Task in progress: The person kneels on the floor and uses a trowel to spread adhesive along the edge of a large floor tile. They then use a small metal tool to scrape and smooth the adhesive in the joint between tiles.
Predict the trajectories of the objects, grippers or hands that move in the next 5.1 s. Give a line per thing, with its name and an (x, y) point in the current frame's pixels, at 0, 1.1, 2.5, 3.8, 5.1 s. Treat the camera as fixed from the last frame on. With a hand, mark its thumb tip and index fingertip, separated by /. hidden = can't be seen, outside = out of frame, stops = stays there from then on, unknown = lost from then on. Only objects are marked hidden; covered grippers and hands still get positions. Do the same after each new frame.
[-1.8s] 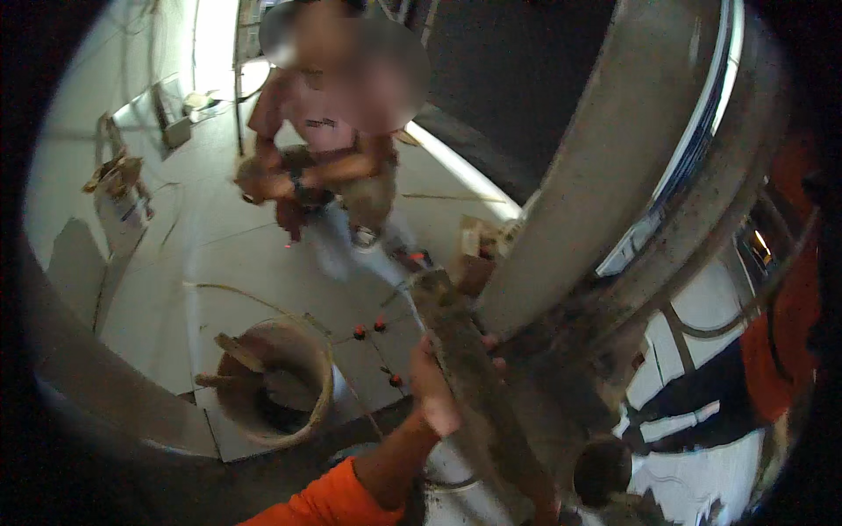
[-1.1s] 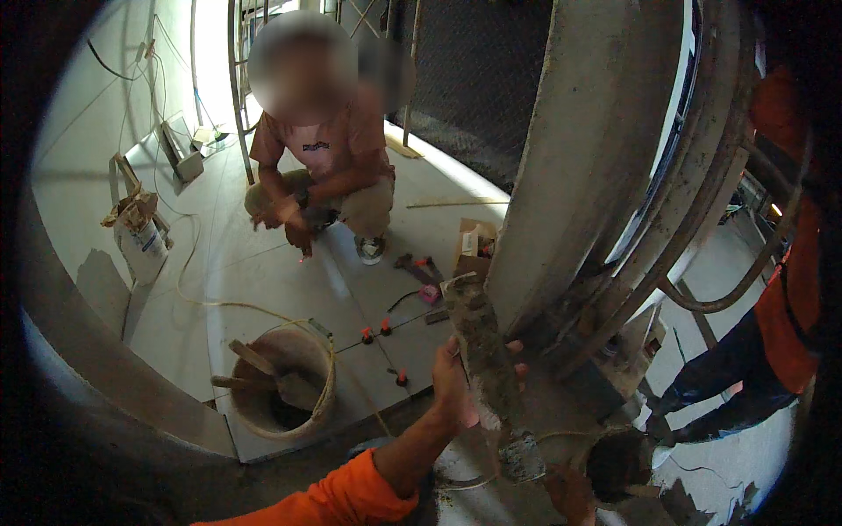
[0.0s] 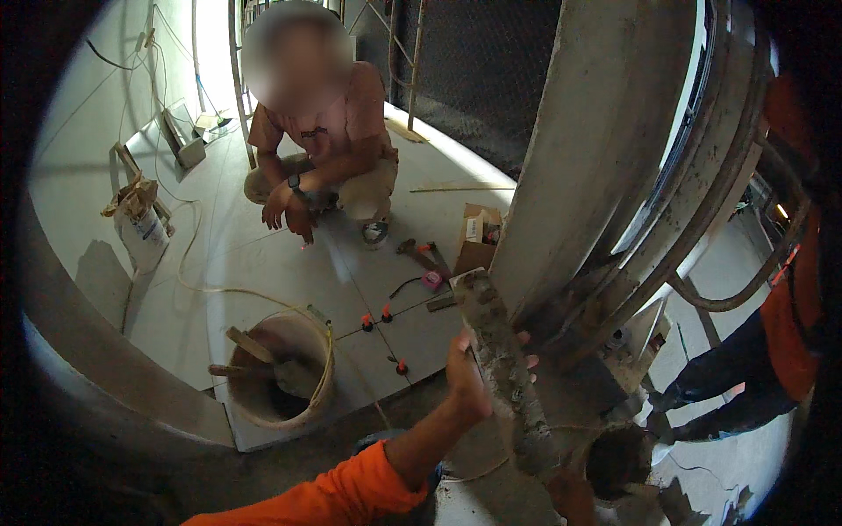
long narrow tile strip coated with mortar: (503, 368) (509, 378) (546, 472) (546, 469) (559, 472)
wooden-handled trowel: (631, 488) (631, 488) (614, 496) (606, 494) (602, 506)
mortar-crusted bucket with yellow string on handle: (617, 462) (619, 459) (579, 471) stops
left hand: (473, 330)/(510, 321) (476, 332)/(510, 333) (571, 439)/(576, 451) (558, 431)/(571, 449) (582, 439)/(598, 451)
right hand: (549, 486)/(558, 474) (589, 467)/(581, 463) (616, 525)/(628, 525) outside/(608, 524) outside

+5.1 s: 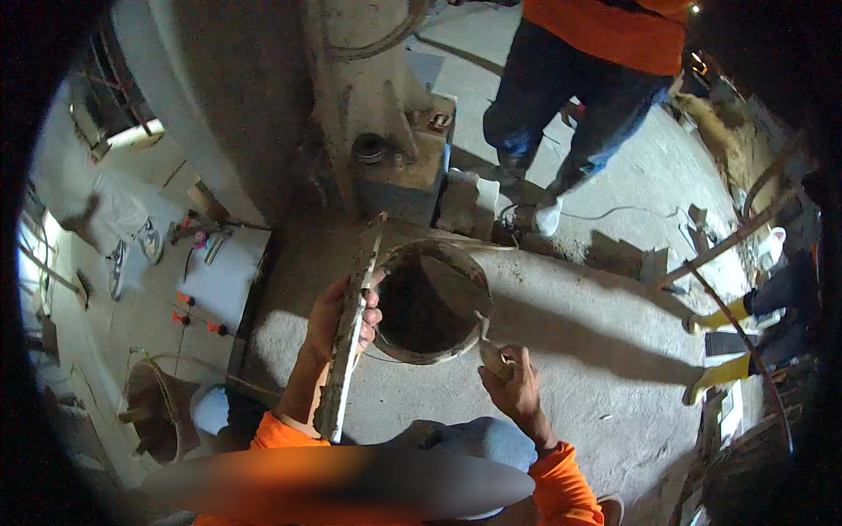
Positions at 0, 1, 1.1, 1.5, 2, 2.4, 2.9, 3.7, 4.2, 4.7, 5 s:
long narrow tile strip coated with mortar: (351, 326) (322, 308) (334, 311) (316, 293) (321, 285) (321, 281) (343, 292) (304, 271) (327, 273) (157, 281) (141, 349)
wooden-handled trowel: (476, 322) (480, 312) (470, 320) (442, 361) (414, 363) (405, 354) (413, 357) (508, 328) (502, 315) (443, 307) (303, 349)
left hand: (348, 275)/(379, 275) (285, 278)/(311, 270) (294, 285)/(316, 278) (285, 290)/(303, 271) (294, 288)/(296, 257) (285, 278)/(302, 255) (301, 268)/(328, 258) (257, 249)/(273, 231) (280, 239)/(297, 225) (100, 258)/(111, 233) (94, 347)/(97, 314)
right hand: (485, 373)/(502, 354) (510, 368)/(518, 355) (514, 364)/(520, 349) (498, 387)/(500, 387) (476, 385)/(470, 397) (465, 380)/(459, 379) (459, 371)/(458, 351) (546, 355)/(547, 334) (549, 364)/(555, 334) (473, 352)/(477, 322) (335, 380)/(342, 360)

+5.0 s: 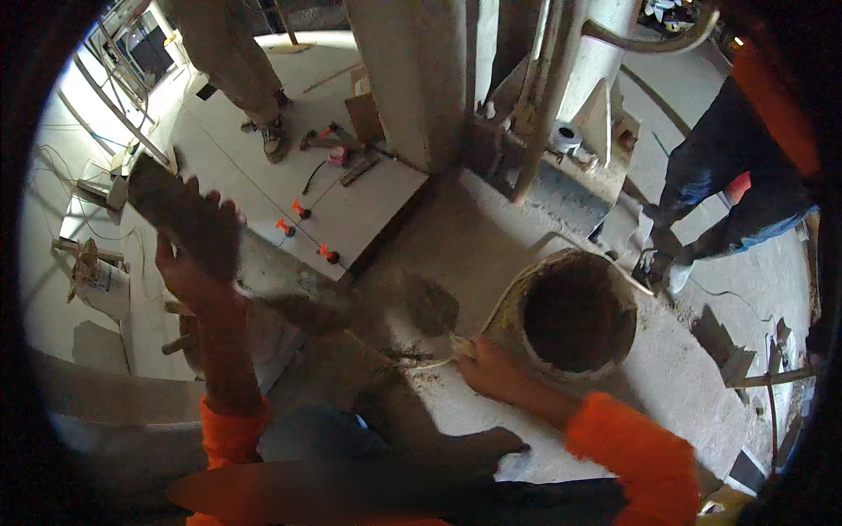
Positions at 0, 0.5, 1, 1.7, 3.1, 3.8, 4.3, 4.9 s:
long narrow tile strip coated with mortar: (237, 250) (219, 328) (221, 333) (224, 331) (242, 326) (300, 290) (292, 295) (271, 318)
wooden-handled trowel: (439, 318) (377, 293) (367, 285) (381, 287) (387, 285) (594, 398) (471, 362) (379, 306)
left hand: (168, 226)/(190, 187) (176, 312)/(179, 281) (176, 314)/(185, 281) (189, 310)/(189, 285) (211, 302)/(213, 274) (266, 259)/(284, 233) (255, 270)/(275, 246) (234, 288)/(253, 264)
right hand: (456, 362)/(468, 342) (353, 306)/(375, 310) (342, 301)/(362, 308) (363, 307)/(364, 310) (385, 318)/(382, 319) (565, 442)/(587, 437) (469, 421)/(485, 406) (383, 341)/(395, 326)

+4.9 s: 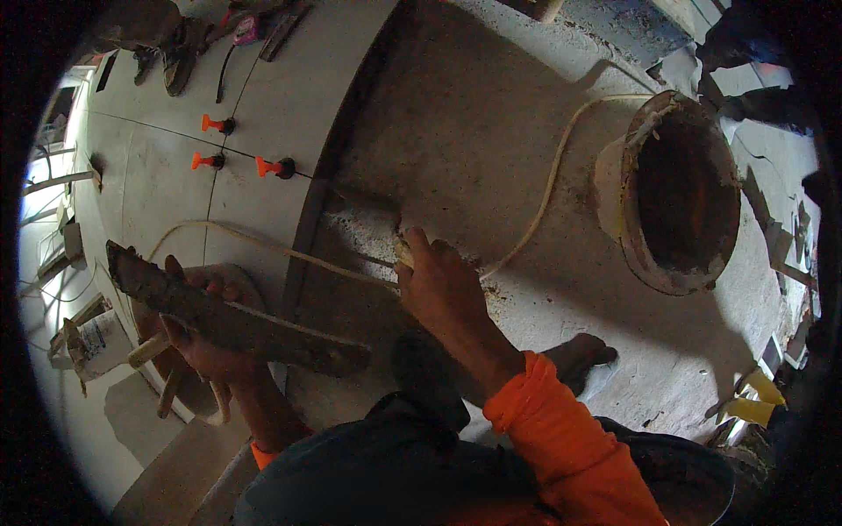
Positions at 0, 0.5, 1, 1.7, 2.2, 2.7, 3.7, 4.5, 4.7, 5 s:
long narrow tile strip coated with mortar: (233, 322) (239, 319) (241, 317) (258, 320) (258, 317) (259, 322) (276, 313) (285, 301) (288, 303) (294, 307)
wooden-handled trowel: (382, 217) (375, 205) (377, 189) (363, 169) (450, 104) (366, 136) (381, 101) (404, 51) (410, 66) (404, 72)
left hand: (164, 317)/(170, 262) (174, 309)/(181, 255) (172, 311)/(181, 257) (188, 313)/(204, 257) (194, 309)/(209, 259) (203, 317)/(216, 271) (220, 303)/(243, 257) (226, 291)/(253, 245) (237, 291)/(254, 253) (230, 298)/(254, 253)
right hand: (405, 270)/(415, 240) (406, 256)/(411, 223) (415, 219)/(419, 192) (411, 195)/(421, 171) (454, 157)/(473, 151) (356, 155)/(351, 174) (379, 124)/(367, 141) (399, 78)/(394, 98) (394, 88)/(391, 105) (404, 101)/(399, 116)

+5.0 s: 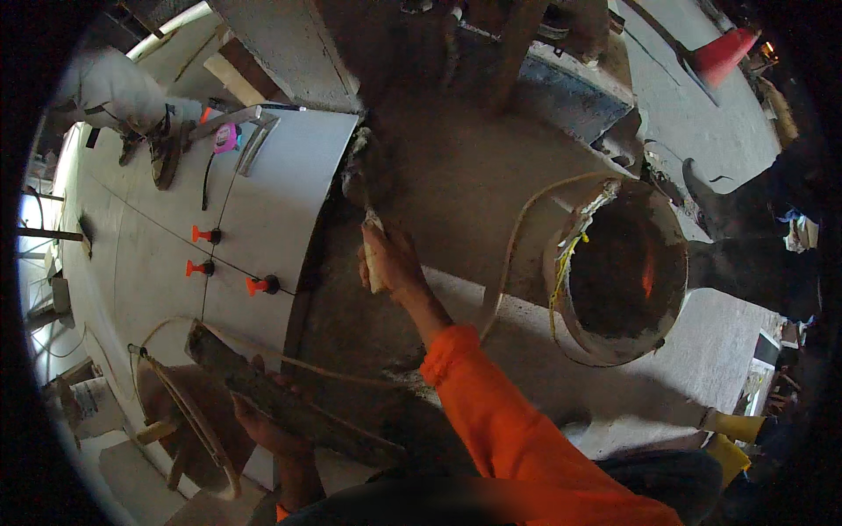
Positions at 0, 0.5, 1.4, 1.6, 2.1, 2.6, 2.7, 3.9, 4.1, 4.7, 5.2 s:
long narrow tile strip coated with mortar: (289, 404) (314, 377) (289, 419) (289, 420) (311, 398) (349, 376) (353, 393) (321, 416) (321, 410) stops
wooden-handled trowel: (366, 195) (664, 261) (349, 229) (345, 242) (508, 220) (659, 293) (660, 290) (356, 261) (377, 264) (365, 254) (342, 293)
left hand: (234, 396)/(251, 358) (260, 363)/(269, 329) (235, 411)/(250, 373) (234, 414)/(249, 373) (260, 384)/(271, 359) (296, 367)/(315, 341) (307, 382)/(325, 360) (277, 413)/(298, 379) (274, 409)/(294, 374) stops
right hand: (368, 224)/(365, 235) (631, 362)/(646, 336) (336, 261)/(335, 268) (338, 281)/(335, 287) (486, 273)/(506, 259) (661, 382)/(675, 348) (678, 383)/(691, 358) (382, 278)/(400, 274) (404, 277)/(418, 278) (382, 294)/(395, 288) (372, 330)/(374, 315)

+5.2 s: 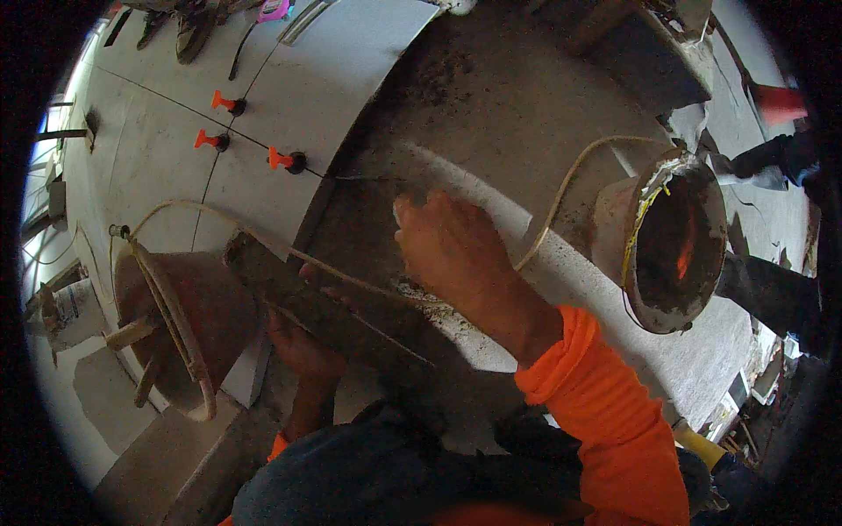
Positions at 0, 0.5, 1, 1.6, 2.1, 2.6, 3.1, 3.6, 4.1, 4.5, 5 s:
long narrow tile strip coated with mortar: (325, 316) (327, 311) (323, 312) (346, 290) (349, 266) (381, 31) outside (451, 133) (410, 107) (393, 107) (390, 101)
wooden-handled trowel: (382, 184) (382, 192) (464, 86) (419, 164) (698, 167) (720, 253) stops
left hand: (268, 308)/(304, 267) (273, 304)/(306, 265) (271, 303)/(304, 270) (281, 278)/(317, 241) (287, 249)/(326, 214) (244, 22)/outside unknown
right hand: (411, 231)/(416, 215) (412, 229)/(417, 199) (489, 112)/(491, 102) (459, 184)/(459, 177) (743, 250)/(754, 234) (637, 259)/(649, 214) (678, 38)/outside (556, 61)/(522, 54) (470, 26)/(464, 45) (442, 23)/(440, 35) (444, 22)/(441, 31)

